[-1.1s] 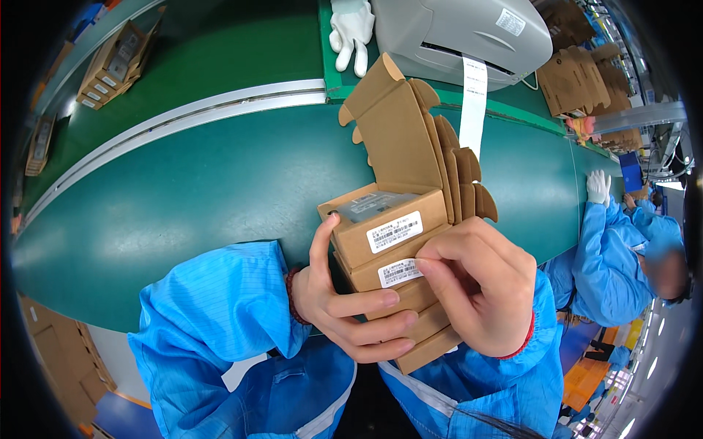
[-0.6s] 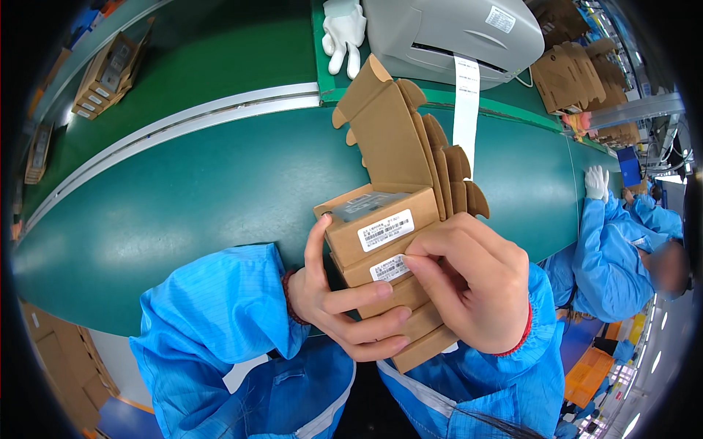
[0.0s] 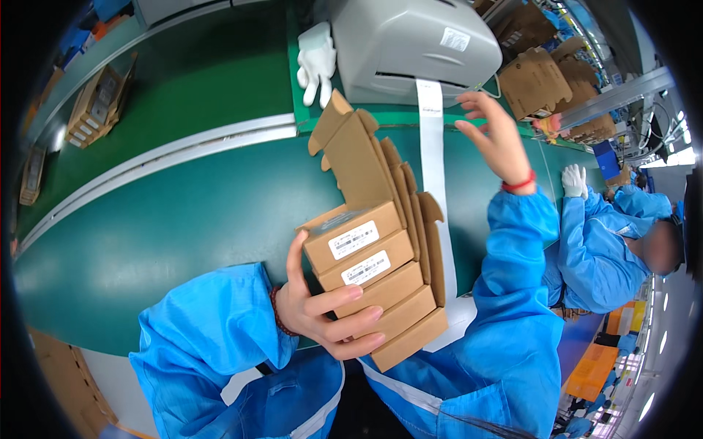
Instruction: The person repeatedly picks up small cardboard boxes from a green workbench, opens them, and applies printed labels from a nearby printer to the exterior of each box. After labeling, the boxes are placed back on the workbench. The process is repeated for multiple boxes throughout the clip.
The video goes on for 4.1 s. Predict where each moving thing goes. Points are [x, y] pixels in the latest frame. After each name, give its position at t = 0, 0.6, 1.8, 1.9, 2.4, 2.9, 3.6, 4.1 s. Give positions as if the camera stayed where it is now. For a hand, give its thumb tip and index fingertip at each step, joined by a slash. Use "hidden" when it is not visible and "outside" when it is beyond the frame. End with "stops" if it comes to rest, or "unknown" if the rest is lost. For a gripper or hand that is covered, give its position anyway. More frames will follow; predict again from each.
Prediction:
stack of open cardboard boxes: [376, 269] [376, 262] [380, 265] [375, 264] [384, 255] [390, 256] stops
white barcode label: [366, 268] [367, 264] [375, 262] [369, 261] [370, 251] [380, 250] [386, 253] [378, 251]
white barcode label: [432, 111] [433, 105] [393, 291] [387, 290] [385, 283] [395, 286] [404, 291] [392, 289]
white barcode label: hidden hidden hidden hidden [433, 90] [434, 147] [416, 317] [410, 311]
left hand: [371, 325]/[380, 334] [370, 322]/[380, 328] [383, 311]/[389, 327] [380, 312]/[387, 325] [379, 318]/[384, 315] [388, 320]/[395, 328] [395, 320]/[402, 331] [395, 311]/[399, 327]
right hand: [459, 125]/[462, 102] [447, 110]/[446, 106] [407, 295]/[418, 281] [417, 272]/[439, 241] [444, 93]/[442, 86] [513, 175]/[516, 168] [431, 310]/[443, 298] [489, 173]/[510, 167]

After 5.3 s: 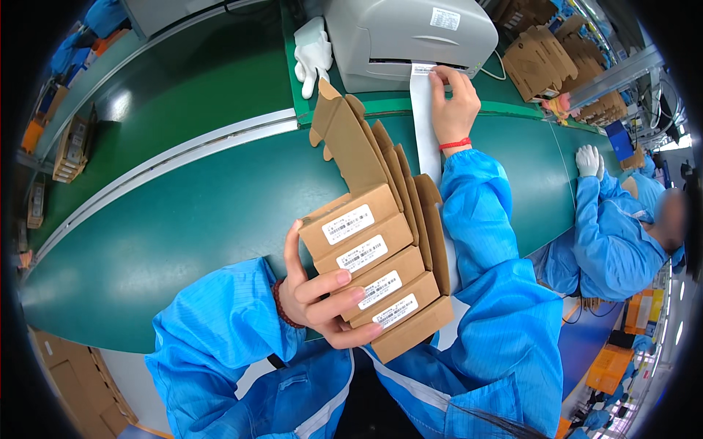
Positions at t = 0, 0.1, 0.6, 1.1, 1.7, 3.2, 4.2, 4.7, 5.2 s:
stack of open cardboard boxes: [376, 261] [375, 261] [376, 259] [379, 255] [382, 254] [396, 254] [384, 256] [402, 248] [386, 254]
white barcode label: [362, 255] [362, 254] [364, 255] [364, 241] [366, 233] [376, 240] [366, 242] [396, 251] [379, 247]
white barcode label: [379, 290] [379, 289] [381, 289] [381, 279] [384, 273] [396, 280] [388, 283] [412, 292] [396, 288]
white barcode label: [395, 312] [395, 311] [397, 311] [399, 304] [401, 298] [408, 309] [403, 311] [406, 313] [409, 315]
white barcode label: [424, 70] [422, 69] [424, 68] [453, 309] [416, 334] hidden [414, 341] [417, 339] [419, 336]
left hand: [381, 313]/[381, 328] [379, 314]/[381, 327] [382, 316]/[382, 328] [386, 307]/[384, 324] [385, 330]/[386, 319] [376, 304]/[372, 297] [376, 282]/[369, 299] [382, 318]/[388, 317] [380, 310]/[383, 328]
right hand: [433, 75]/[435, 70] [433, 73]/[436, 67] [435, 69]/[439, 68] [473, 288]/[479, 286] [434, 322]/[443, 315] [462, 353]/[466, 343] [450, 295]/[430, 265] [457, 352]/[455, 326] [442, 267]/[461, 166]

